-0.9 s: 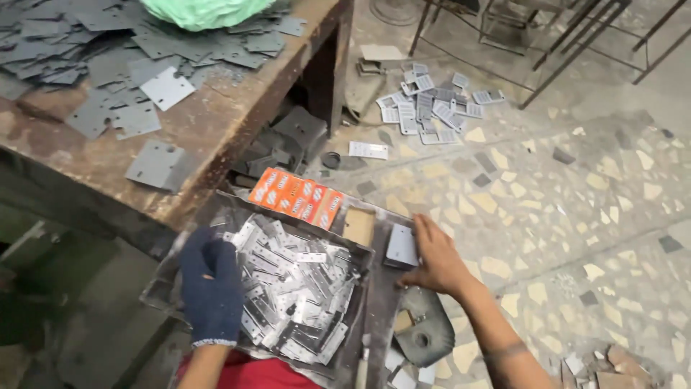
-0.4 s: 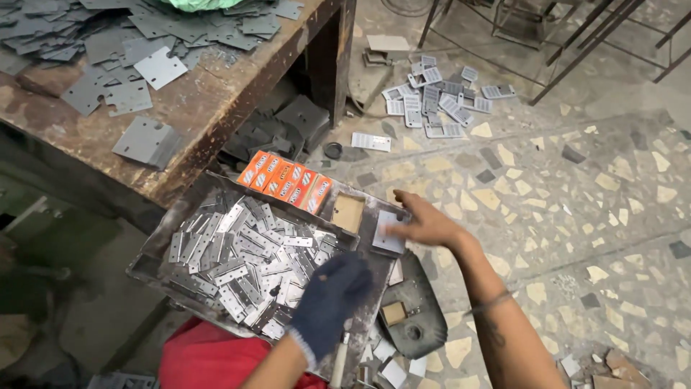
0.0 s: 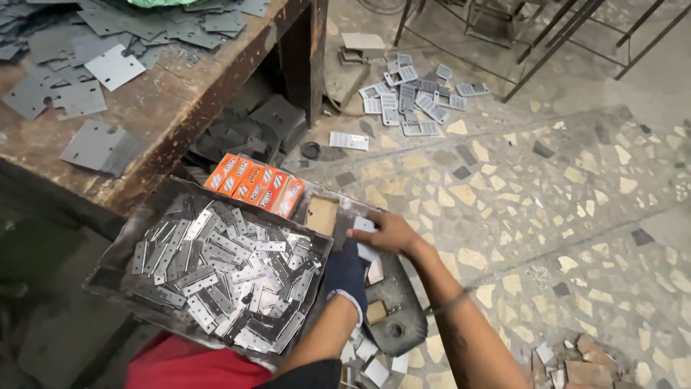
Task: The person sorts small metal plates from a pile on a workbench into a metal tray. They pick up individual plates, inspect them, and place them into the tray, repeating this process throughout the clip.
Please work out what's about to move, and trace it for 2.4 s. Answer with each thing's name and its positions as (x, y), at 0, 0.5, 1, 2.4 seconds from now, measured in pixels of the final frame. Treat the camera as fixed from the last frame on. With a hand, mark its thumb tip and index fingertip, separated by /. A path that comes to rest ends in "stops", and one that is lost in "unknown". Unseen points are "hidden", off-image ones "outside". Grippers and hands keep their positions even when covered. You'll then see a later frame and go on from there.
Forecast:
small stack of grey metal plates: (365, 238) (371, 244) (361, 248) (58, 94)
left hand: (349, 234)/(359, 249) (357, 239)/(356, 249) (351, 239)/(348, 240) (18, 95)/(47, 110)
right hand: (351, 235)/(366, 225) (374, 241)/(375, 246) (370, 249)/(371, 251) (37, 83)/(75, 104)

